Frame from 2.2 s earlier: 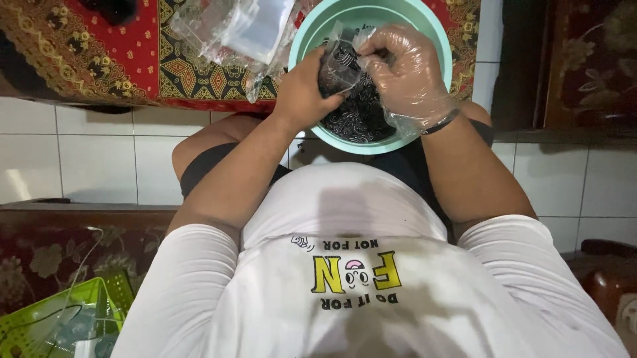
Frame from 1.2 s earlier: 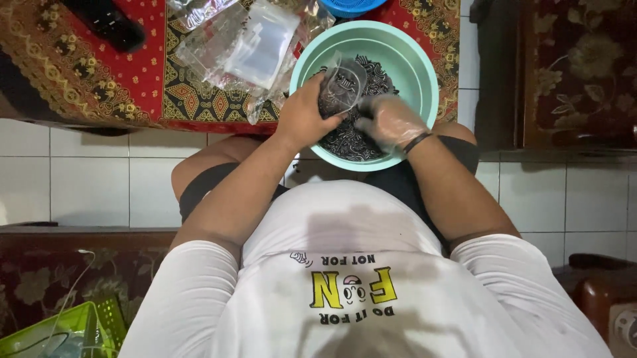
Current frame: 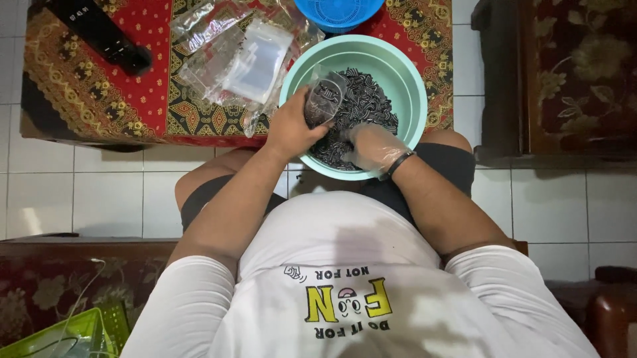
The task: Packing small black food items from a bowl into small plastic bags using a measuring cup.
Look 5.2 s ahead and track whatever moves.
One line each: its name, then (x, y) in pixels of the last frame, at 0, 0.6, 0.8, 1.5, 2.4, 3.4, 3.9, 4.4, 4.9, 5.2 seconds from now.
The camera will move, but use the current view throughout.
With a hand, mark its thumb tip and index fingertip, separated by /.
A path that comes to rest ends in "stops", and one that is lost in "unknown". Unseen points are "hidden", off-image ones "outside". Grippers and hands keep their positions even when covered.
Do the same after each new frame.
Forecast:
right hand: (344, 154)/(350, 149) (349, 143)/(348, 141) (349, 140)/(349, 138) (355, 88)/(347, 81) (348, 83)/(337, 81) (343, 153)/(345, 147) (343, 144)/(342, 138) (351, 131)/(341, 132) (359, 89)/(368, 86) (345, 80)/(340, 76)

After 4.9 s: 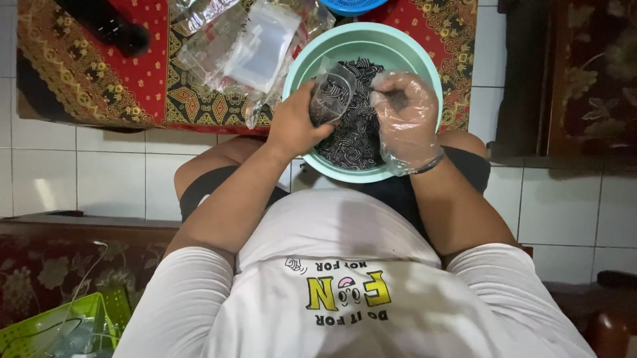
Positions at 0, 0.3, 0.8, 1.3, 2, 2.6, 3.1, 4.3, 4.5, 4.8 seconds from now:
small clear plastic bag of black snacks: (330, 96) (331, 95) (331, 95) (325, 92) (326, 96) (324, 107) (326, 111) (327, 104) stops
left hand: (335, 125)/(317, 82) (333, 125)/(319, 81) (336, 126)/(321, 86) (334, 119)/(312, 78) (335, 119)/(313, 79) (332, 135)/(313, 93) stops
right hand: (370, 89)/(380, 87) (355, 82)/(350, 78) (365, 87)/(357, 80) (351, 120)/(360, 107) (361, 133)/(362, 133) (361, 137)/(368, 138) (368, 126)/(372, 134) (361, 126)/(367, 129) stops

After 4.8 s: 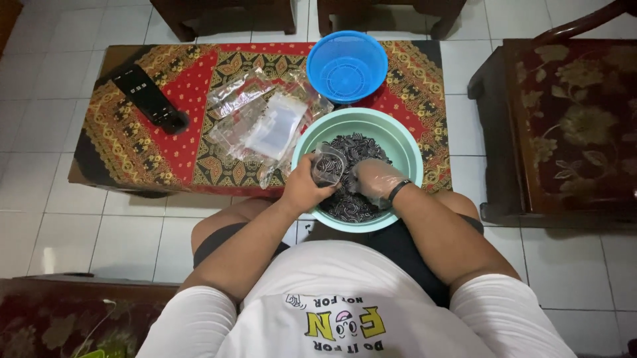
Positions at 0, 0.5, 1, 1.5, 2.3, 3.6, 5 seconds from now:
right hand: (355, 186)/(360, 187) (359, 153)/(358, 147) (339, 156)/(335, 154) (339, 156)/(337, 154) (350, 158)/(350, 154) (340, 157)/(347, 152) (347, 191)/(358, 192)

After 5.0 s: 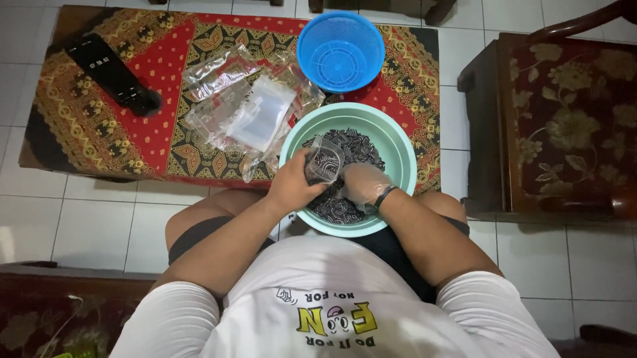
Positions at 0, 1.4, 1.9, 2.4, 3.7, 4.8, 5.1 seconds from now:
small clear plastic bag of black snacks: (322, 163) (321, 166) (312, 172) (315, 170) (316, 170) (322, 179) (323, 171)
left hand: (328, 183)/(309, 151) (332, 181)/(312, 152) (326, 184)/(304, 150) (326, 184)/(309, 154) (326, 188)/(306, 161) (330, 193)/(318, 163) (329, 190)/(318, 155)
right hand: (338, 193)/(348, 193) (349, 195)/(353, 195) (358, 197)/(363, 202) (355, 191)/(360, 198) (355, 202)/(354, 197) (343, 173)/(333, 165) (341, 167)/(334, 159)

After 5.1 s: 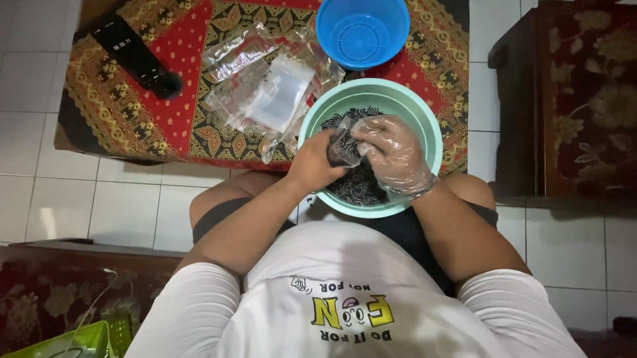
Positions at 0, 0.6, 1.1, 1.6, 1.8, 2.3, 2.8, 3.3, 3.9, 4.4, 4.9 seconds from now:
right hand: (362, 141)/(355, 133) (361, 164)/(375, 162) (366, 170)/(369, 170) (375, 137)/(375, 132) (365, 127)/(372, 123) (355, 133)/(361, 127) (350, 139)/(344, 123) (357, 192)/(360, 154) (370, 172)/(367, 166) (373, 162)/(368, 159) (376, 160)/(382, 154)

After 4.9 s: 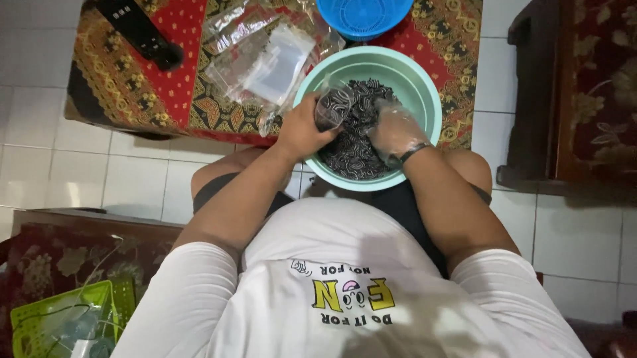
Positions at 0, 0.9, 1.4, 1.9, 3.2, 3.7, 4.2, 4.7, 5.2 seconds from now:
small clear plastic bag of black snacks: (333, 107) (339, 108) (338, 105) (336, 107) (325, 90) (317, 102) (322, 85) (340, 126) (335, 118)
left hand: (342, 131)/(322, 99) (339, 133)/(323, 105) (338, 130)/(326, 102) (338, 130)/(326, 98) (333, 115)/(322, 89) (328, 125)/(313, 104) (339, 108)/(322, 82) (341, 142)/(336, 106) (332, 137)/(331, 101)
right hand: (372, 131)/(379, 126) (353, 130)/(364, 126) (344, 145)/(360, 133) (346, 171)/(355, 135) (346, 161)/(359, 134) (348, 155)/(360, 152) (366, 147)/(370, 151) (360, 136)/(361, 131) (376, 112)/(373, 112)

